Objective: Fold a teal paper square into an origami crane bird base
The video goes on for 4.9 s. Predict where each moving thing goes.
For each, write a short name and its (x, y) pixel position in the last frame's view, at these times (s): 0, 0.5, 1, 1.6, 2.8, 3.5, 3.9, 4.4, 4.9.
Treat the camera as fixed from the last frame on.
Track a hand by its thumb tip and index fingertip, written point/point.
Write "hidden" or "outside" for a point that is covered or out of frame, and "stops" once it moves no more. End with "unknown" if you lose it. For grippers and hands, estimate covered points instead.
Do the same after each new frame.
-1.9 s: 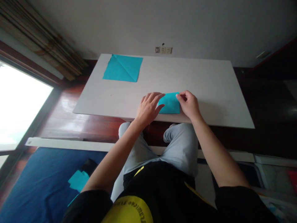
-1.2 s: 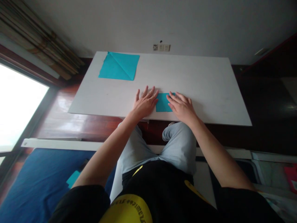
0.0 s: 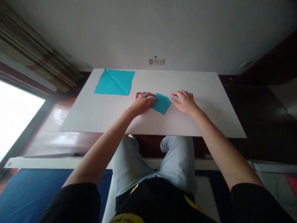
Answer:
small folded teal paper: (161, 103) (165, 95) (161, 92) (166, 95) (167, 96) stops
left hand: (152, 102)/(158, 100) (160, 96)/(163, 90) (156, 76)/(156, 81) (152, 95)/(151, 83) (157, 94)/(165, 89) (159, 101)/(166, 98) (160, 101)/(165, 98) (161, 101)/(166, 99) (162, 104)/(166, 100)
right hand: (170, 99)/(169, 95) (170, 93)/(174, 91) (162, 100)/(156, 97) (168, 96)/(166, 93) (168, 98)/(168, 87) (169, 95)/(164, 92) (167, 96)/(164, 92) (168, 97)/(165, 90) (166, 101)/(166, 88)

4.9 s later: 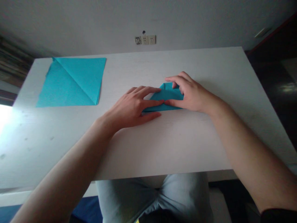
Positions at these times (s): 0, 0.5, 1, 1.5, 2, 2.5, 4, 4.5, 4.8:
left hand: (158, 113)/(164, 104) (155, 110)/(162, 93) (155, 110)/(163, 94) (155, 110)/(162, 95) (152, 112)/(168, 94) (156, 111)/(162, 96) stops
right hand: (164, 105)/(162, 82) (165, 107)/(160, 84) (164, 109)/(160, 84) (168, 96)/(167, 88) (167, 98)/(165, 89) (168, 97)/(162, 88) (163, 107)/(169, 103) stops

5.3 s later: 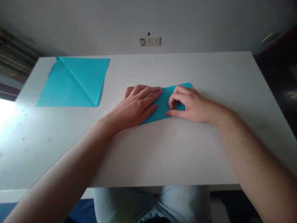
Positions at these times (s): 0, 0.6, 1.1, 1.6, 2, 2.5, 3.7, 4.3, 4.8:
left hand: (159, 104)/(162, 92) (157, 106)/(162, 91) (156, 109)/(162, 90) (155, 98)/(164, 89) (154, 100)/(162, 90) (149, 111)/(158, 91) (155, 113)/(161, 92) (154, 118)/(162, 91) (156, 97)/(161, 85)
right hand: (166, 113)/(172, 109) (166, 113)/(173, 109) (167, 113)/(173, 109) (167, 112)/(173, 109) (167, 113)/(162, 97) (165, 113)/(158, 95) stops

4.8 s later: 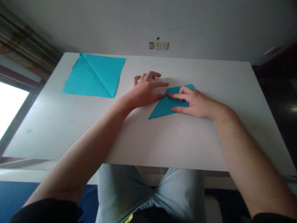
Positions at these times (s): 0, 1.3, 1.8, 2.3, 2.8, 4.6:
small folded teal paper: (172, 102) (172, 106) (173, 109) (181, 99) (179, 100) (170, 98)
left hand: (162, 95)/(167, 85) (159, 109)/(162, 94) (164, 103)/(162, 96) (184, 87)/(163, 95) (174, 73)/(160, 93) (163, 105)/(171, 96)
right hand: (171, 110)/(165, 95) (177, 97)/(180, 89) (173, 97)/(184, 92) (197, 80)/(202, 82) (189, 82)/(202, 82) (175, 100)/(182, 101)

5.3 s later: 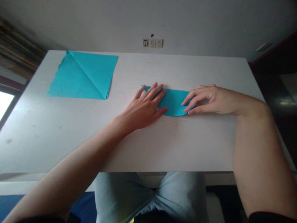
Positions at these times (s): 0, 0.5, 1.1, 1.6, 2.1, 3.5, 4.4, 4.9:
left hand: (164, 107)/(165, 91) (165, 104)/(167, 95) (167, 109)/(170, 96) (166, 109)/(171, 95) (169, 107)/(169, 90) (170, 114)/(168, 96) (167, 110)/(168, 94) (168, 111)/(169, 94)
right hand: (185, 116)/(185, 114) (169, 96)/(172, 94) (173, 97)/(175, 96) (172, 94)/(174, 93) (171, 95)/(171, 94) (173, 92)/(174, 92) stops

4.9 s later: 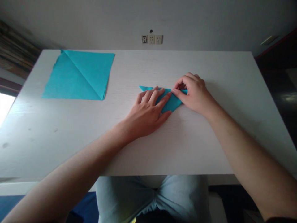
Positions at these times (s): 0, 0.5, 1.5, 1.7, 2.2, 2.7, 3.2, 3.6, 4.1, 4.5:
left hand: (168, 111)/(169, 93) (167, 110)/(169, 93) (168, 109)/(169, 93) (169, 108)/(170, 92) (168, 109)/(172, 92) (167, 109)/(170, 91) (167, 110)/(169, 90) (166, 112)/(169, 90) (167, 112)/(169, 92) (172, 107)/(166, 87)
right hand: (174, 90)/(174, 90) (173, 89)/(173, 90) (181, 81)/(179, 77) (183, 106)/(177, 102) (177, 125)/(168, 112) (192, 111)/(185, 98) (196, 105)/(198, 85) (175, 98)/(179, 70) (192, 88)/(193, 72) (175, 98)/(180, 90)

